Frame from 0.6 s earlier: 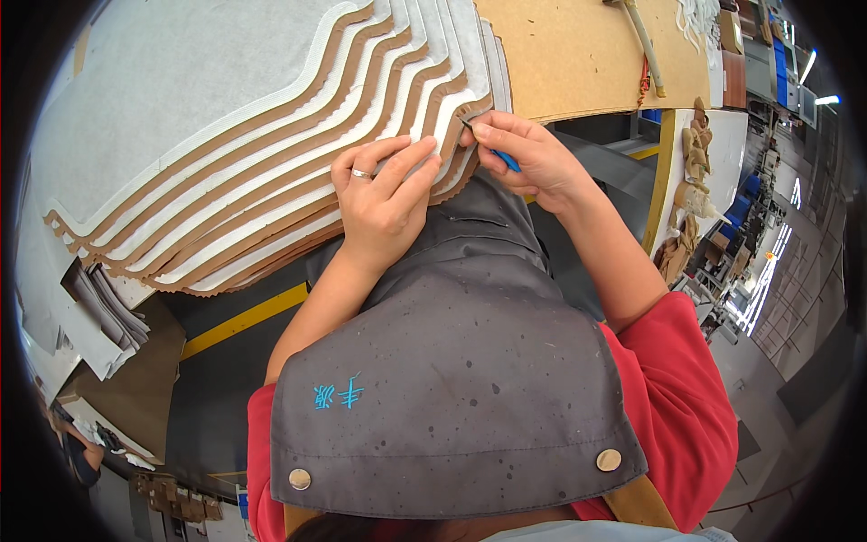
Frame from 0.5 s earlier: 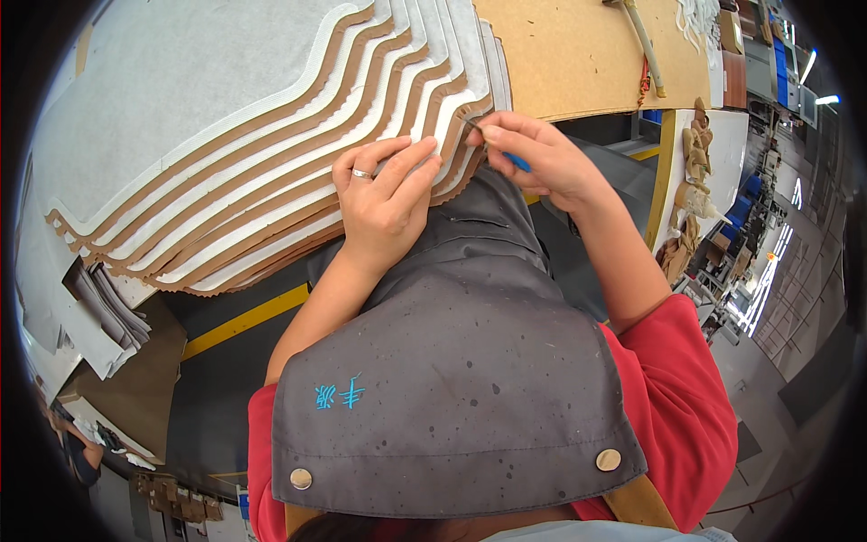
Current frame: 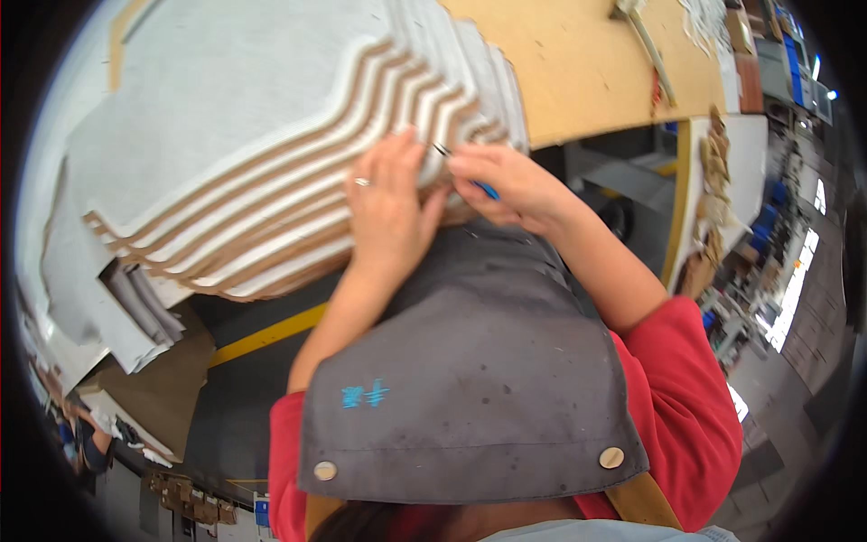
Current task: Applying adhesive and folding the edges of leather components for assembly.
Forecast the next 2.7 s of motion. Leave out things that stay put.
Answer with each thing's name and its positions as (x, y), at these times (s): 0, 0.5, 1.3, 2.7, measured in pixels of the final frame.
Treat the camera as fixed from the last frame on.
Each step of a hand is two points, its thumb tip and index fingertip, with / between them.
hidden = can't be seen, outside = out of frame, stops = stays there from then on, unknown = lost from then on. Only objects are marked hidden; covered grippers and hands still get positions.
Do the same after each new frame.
blue-handled awl: (471, 175) (486, 171) (506, 166) (507, 158)
left hand: (435, 188)/(421, 143) (429, 170)/(433, 150) (445, 180)/(455, 166) unknown
right hand: (455, 163)/(476, 185) (484, 147)/(463, 143) (499, 143)/(483, 159) (496, 135)/(484, 153)

